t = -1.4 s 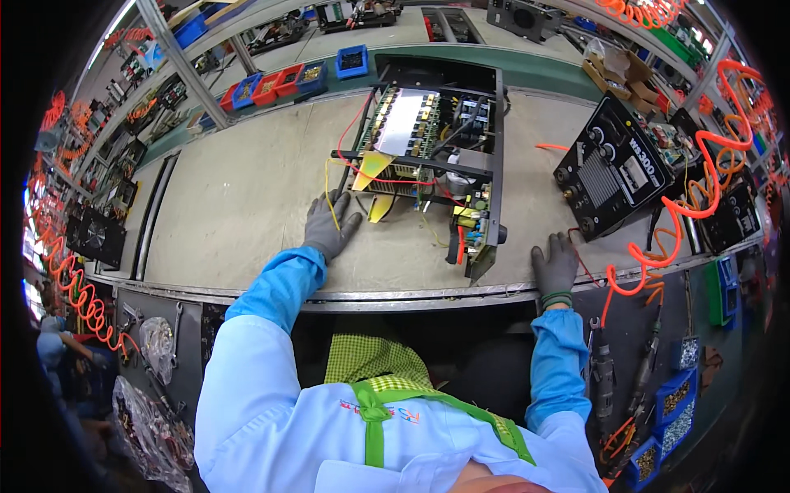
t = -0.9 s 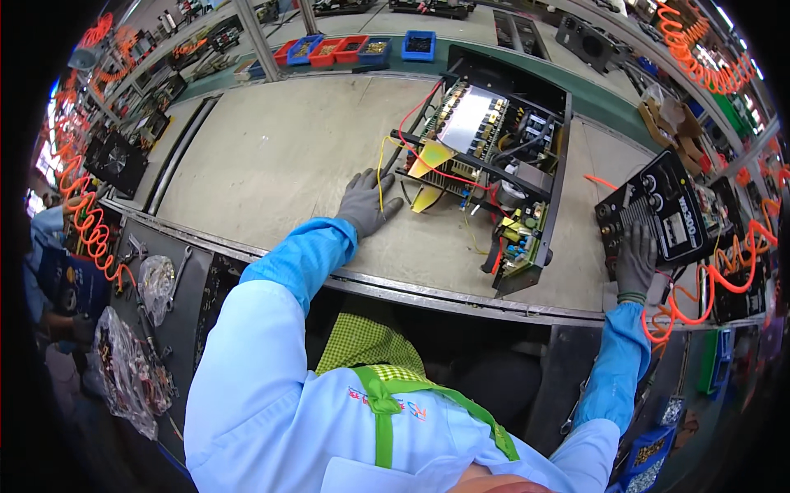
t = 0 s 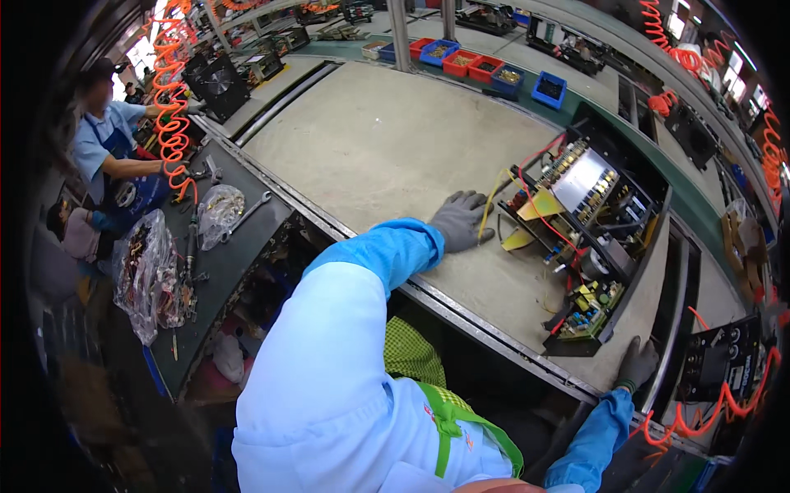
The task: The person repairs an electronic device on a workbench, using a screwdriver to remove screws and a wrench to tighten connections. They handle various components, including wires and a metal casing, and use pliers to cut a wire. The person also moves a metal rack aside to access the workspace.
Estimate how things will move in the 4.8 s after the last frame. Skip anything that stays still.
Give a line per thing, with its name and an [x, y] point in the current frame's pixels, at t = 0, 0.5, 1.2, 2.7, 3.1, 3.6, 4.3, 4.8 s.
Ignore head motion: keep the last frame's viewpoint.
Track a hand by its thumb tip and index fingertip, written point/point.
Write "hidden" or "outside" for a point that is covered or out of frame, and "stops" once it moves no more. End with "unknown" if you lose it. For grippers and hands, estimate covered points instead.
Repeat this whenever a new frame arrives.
beige pallet board: [438, 185] [459, 175] [410, 164] [367, 139] [368, 131] [383, 139] [400, 137] [394, 142]
open black welder chassis with circuit boards: [590, 222] [541, 188] [481, 159] [401, 125] [408, 125] [415, 125] [418, 125] [409, 132]
left hand: [489, 233]/[489, 204] [445, 209]/[448, 184] [386, 177]/[392, 158] [323, 165]/[321, 155] [294, 158]/[283, 135] [520, 275]/[531, 248] [513, 237]/[511, 215] [517, 236]/[514, 214]
right hand: [636, 339]/[649, 341] [607, 318]/[627, 314] [543, 299]/[572, 281] [460, 254]/[479, 232] [527, 330]/[553, 308] [548, 331]/[570, 319] [631, 280]/[643, 280] [566, 342]/[588, 330]

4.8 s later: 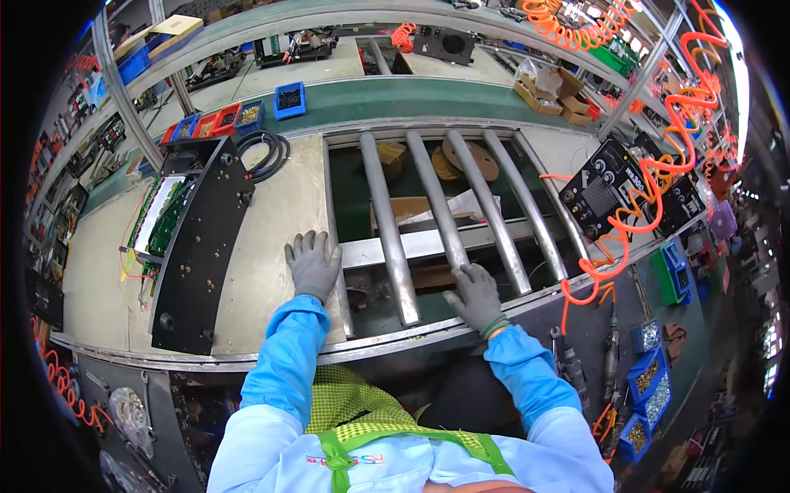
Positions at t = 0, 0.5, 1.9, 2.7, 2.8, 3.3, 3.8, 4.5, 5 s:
left hand: [337, 251]/[322, 234] [339, 252]/[325, 235] [315, 229]/[305, 215] [311, 232]/[299, 215] [313, 232]/[300, 214] stops
right hand: [448, 295]/[456, 271] [449, 290]/[460, 267] [457, 279]/[464, 254] [474, 196]/[466, 185] [475, 196]/[466, 185] [466, 192]/[467, 185] [532, 192]/[536, 189] [616, 206]/[619, 215] [625, 213]/[629, 218]

